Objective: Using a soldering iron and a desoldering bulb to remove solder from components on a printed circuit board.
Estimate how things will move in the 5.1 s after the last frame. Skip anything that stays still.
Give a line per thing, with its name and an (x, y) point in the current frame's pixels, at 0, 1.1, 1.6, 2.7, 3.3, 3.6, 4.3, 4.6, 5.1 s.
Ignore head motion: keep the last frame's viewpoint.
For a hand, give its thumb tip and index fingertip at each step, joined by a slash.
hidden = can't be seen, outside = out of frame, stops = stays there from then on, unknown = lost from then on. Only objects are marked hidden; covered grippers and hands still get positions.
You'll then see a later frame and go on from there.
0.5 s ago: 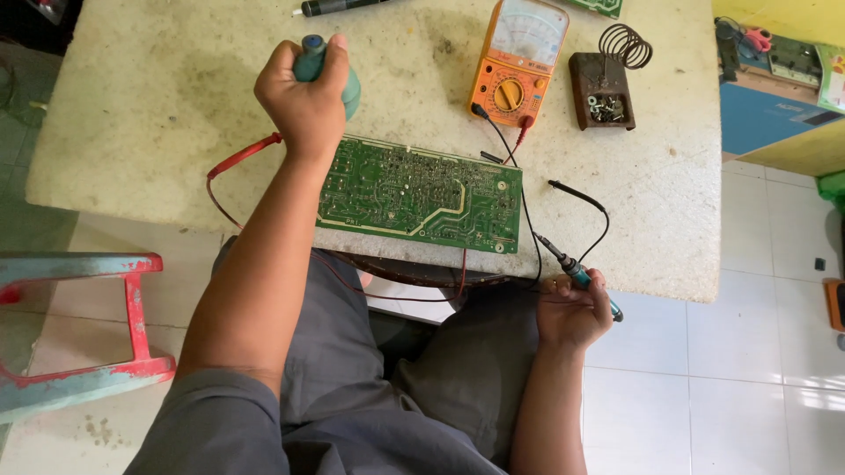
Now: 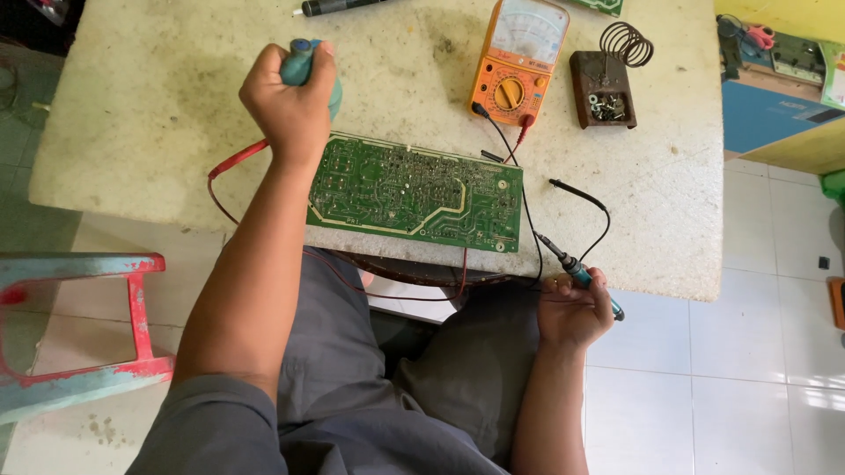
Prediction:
teal rubber bulb: (317, 82) (263, 181) (259, 171) (273, 185) (264, 183) (280, 187) (321, 207) (339, 223) (384, 244)
left hand: (321, 45)/(303, 88) (220, 141)/(243, 159) (306, 191)/(251, 151) (288, 206)/(256, 184) (301, 199)/(247, 162) (313, 205)/(260, 158) (353, 233)/(315, 174) (361, 230)/(338, 213) (392, 270)/(379, 220)

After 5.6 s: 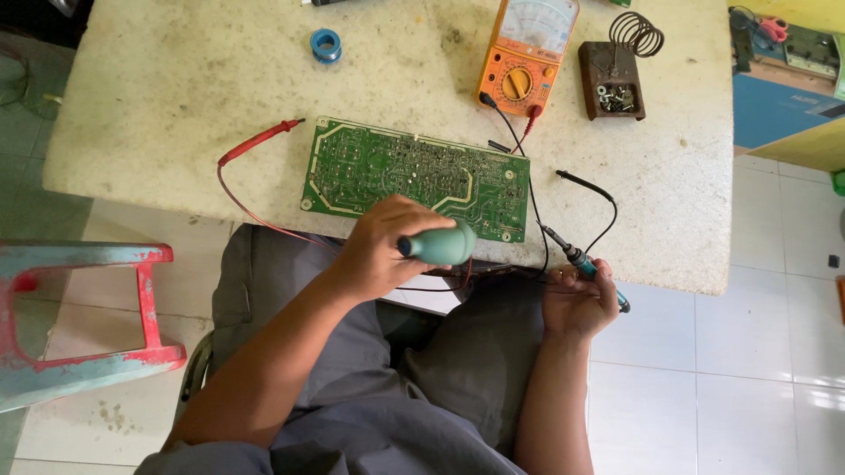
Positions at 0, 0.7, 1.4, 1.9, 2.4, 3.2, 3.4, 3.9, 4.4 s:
teal rubber bulb: (442, 244) (475, 241) (500, 204) (500, 174) (415, 128) (402, 58) (409, 48) (421, 36) (421, 36)
teal and black soldering iron: (584, 264) (584, 265) (583, 265) (585, 265) (585, 266) (583, 265) (585, 266) (586, 267) (697, 230)
left hand: (446, 263)/(447, 226) (470, 247)/(473, 234) (494, 212)/(504, 188) (499, 187)/(486, 173) (427, 145)/(404, 137) (422, 39)/(378, 41) (413, 31)/(390, 48) (298, 225)/(291, 269) (362, 285)/(351, 280)
right hand: (600, 277)/(596, 266) (601, 276)/(597, 267) (601, 278)/(595, 269) (603, 276)/(598, 267) (598, 273)/(598, 269) (598, 273)/(599, 270) (598, 272)/(600, 269) (607, 277)/(602, 269) (726, 268)/(722, 255)

